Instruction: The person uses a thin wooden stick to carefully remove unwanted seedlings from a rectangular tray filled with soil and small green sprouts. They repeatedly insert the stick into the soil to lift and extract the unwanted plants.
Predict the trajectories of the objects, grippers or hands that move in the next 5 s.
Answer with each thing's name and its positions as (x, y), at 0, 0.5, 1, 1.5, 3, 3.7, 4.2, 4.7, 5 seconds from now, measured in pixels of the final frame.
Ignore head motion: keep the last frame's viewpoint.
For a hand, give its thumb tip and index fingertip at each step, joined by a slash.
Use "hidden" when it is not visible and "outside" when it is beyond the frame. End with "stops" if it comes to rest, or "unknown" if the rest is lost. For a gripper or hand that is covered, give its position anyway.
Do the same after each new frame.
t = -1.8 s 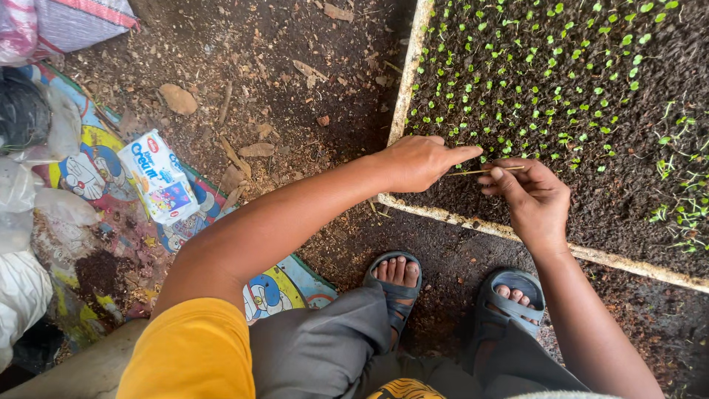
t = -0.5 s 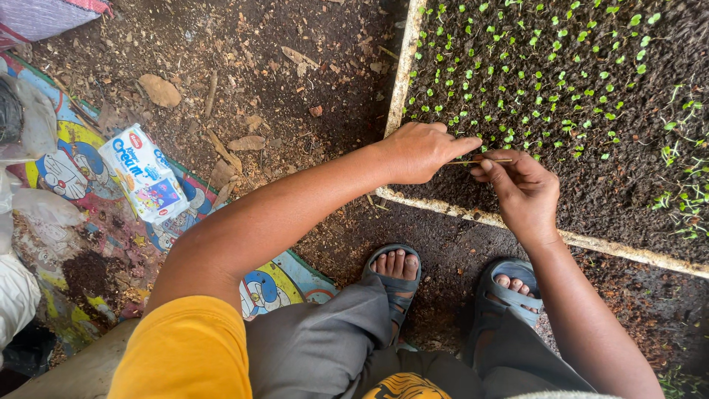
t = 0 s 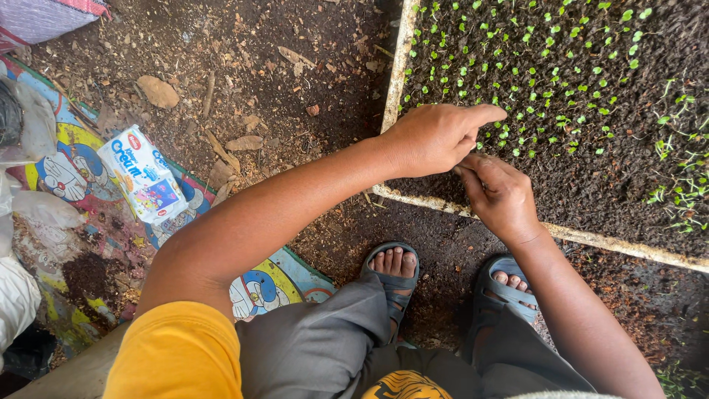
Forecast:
thin wooden stick: (529, 199) (588, 243) (701, 307) outside (534, 181) (510, 167) (514, 165) stops
left hand: (471, 136)/(506, 109) (501, 160)/(485, 157) (620, 211)/(617, 217) (682, 223)/(681, 224) (454, 158)/(451, 167) (463, 160)/(456, 167) (470, 159)/(460, 165) stops
right hand: (458, 167)/(458, 161) (581, 246)/(581, 233) outside outside (552, 182)/(551, 173) (519, 167)/(517, 161) (521, 165)/(518, 158) (519, 162)/(517, 156) (528, 162)/(524, 157)

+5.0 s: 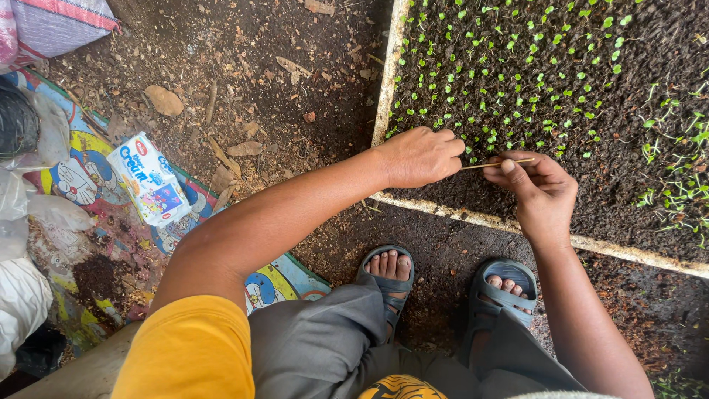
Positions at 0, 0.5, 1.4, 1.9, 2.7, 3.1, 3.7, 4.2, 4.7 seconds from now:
thin wooden stick: (496, 164) (489, 165) (517, 198) (660, 323) (703, 342) outside outside outside outside
left hand: (451, 160)/(442, 165) (451, 160)/(443, 165) (479, 145)/(474, 152) (550, 182)/(560, 180) (698, 249)/(685, 229) outside outside outside (512, 157)/(508, 166)
right hand: (507, 162)/(504, 157) (494, 164)/(493, 158) (521, 202)/(524, 198) (669, 322)/(666, 321) (708, 340)/(699, 326) outside (700, 295)/outside outside outside/(702, 290)

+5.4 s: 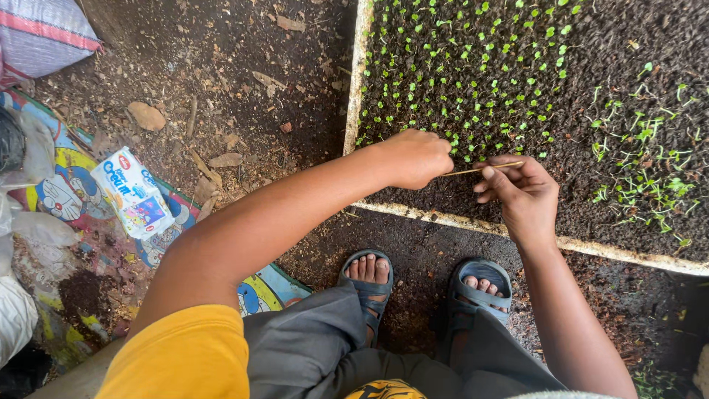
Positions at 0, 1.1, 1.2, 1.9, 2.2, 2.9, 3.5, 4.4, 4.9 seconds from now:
thin wooden stick: (483, 168) (478, 163) (474, 164) (456, 175) (553, 227) (682, 320) (687, 327) (708, 309) (705, 256)
small green seedling: hidden hidden hidden hidden hidden hidden hidden (654, 212) (637, 222)
left hand: (436, 162)/(434, 175) (444, 166)/(437, 167) (443, 165)/(437, 168) (442, 135)/(438, 140) (463, 140)/(459, 148) (594, 174)/(594, 183) (645, 220)/(646, 221) (653, 208)/(651, 206) (630, 211)/(628, 205)
right hand: (487, 169)/(491, 161) (470, 165)/(473, 160) (467, 167)/(468, 163) (452, 176)/(456, 169) (538, 227)/(542, 219) (674, 322)/(656, 305) (706, 332)/(698, 317) outside (645, 237)/(656, 230)

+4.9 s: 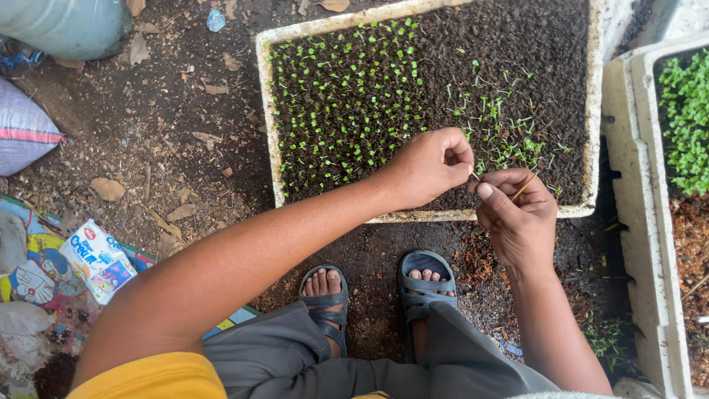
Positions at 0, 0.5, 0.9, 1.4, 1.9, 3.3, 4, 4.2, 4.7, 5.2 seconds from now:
thin wooden stick: (523, 187) (475, 204) (505, 221) (396, 169) (384, 164) (366, 171) (371, 173) (379, 180) (480, 214) (595, 253)
small green seedling: (475, 175) (409, 182) (345, 167) (353, 181) hidden hidden hidden hidden hidden hidden
left hand: (469, 168)/(469, 165) (407, 175)/(407, 181) (338, 161)/(340, 167) (350, 176)/(354, 179) (353, 175)/(356, 180) (351, 163)/(357, 166) (350, 148)/(350, 154) (355, 146)/(345, 152) (393, 162)/(395, 160) (508, 177)/(507, 183)
right hand: (481, 184)/(487, 177) (439, 209)/(446, 201) (510, 237)/(507, 229) (402, 167)/(404, 157) (387, 161)/(389, 156) (367, 171)/(364, 169) (376, 173)/(377, 170) (382, 179)/(381, 174) (517, 280)/(528, 248) (630, 251)/(601, 235)

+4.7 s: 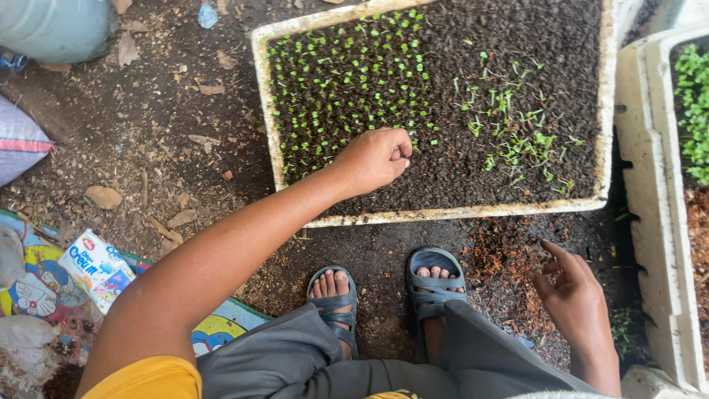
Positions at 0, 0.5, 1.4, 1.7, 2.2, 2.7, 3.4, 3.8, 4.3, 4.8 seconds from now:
thin wooden stick: (494, 212) (613, 247) (601, 243) (509, 191) (411, 172) (396, 180) (397, 181) (395, 179) (400, 178) (390, 175)
left hand: (402, 161)/(404, 159) (520, 171)/(519, 178) (508, 163)/(508, 165) (379, 147)/(379, 144) (366, 174)/(371, 173) (367, 172)/(370, 173) (367, 168)/(370, 168) (366, 170)/(370, 172) (362, 171)/(366, 174) (358, 162)/(365, 163)
right hand: (532, 276)/(542, 243) (650, 244)/(617, 228) (635, 240)/(603, 230) (528, 194)/(526, 183) (421, 173)/(416, 166) (406, 185)/(401, 177) (406, 185)/(401, 180) (406, 183)/(400, 178) (412, 179)/(407, 174) (406, 178)/(400, 174)

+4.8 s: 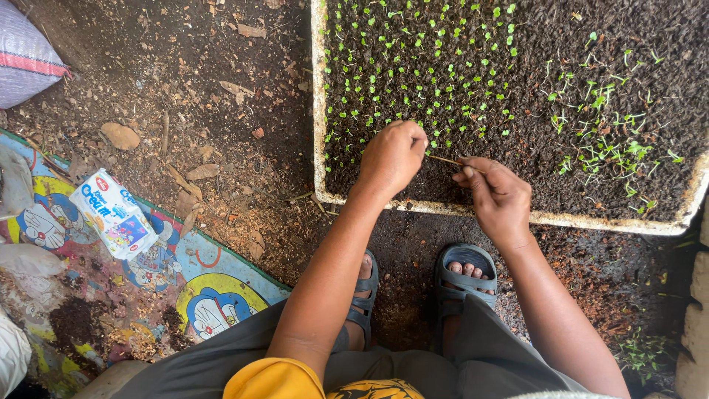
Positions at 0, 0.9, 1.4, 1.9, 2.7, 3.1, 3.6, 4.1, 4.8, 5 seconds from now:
thin wooden stick: (452, 162) hidden hidden hidden outside outside outside outside (708, 266) (697, 277)
small green seedling: hidden hidden hidden hidden hidden hidden hidden (687, 242) (635, 236) (600, 223)
left hand: (417, 141)/(424, 143) (425, 75)/(410, 98) (484, 82)/(464, 114) (500, 113)/(484, 125) (616, 213)/(623, 204) (647, 221)/(655, 219) (643, 210)/(646, 215) (682, 230)/(674, 224) (629, 227)/(630, 218) (601, 215)/(603, 209)
right hand: (470, 168)/(464, 162) (557, 196)/(547, 187) unknown

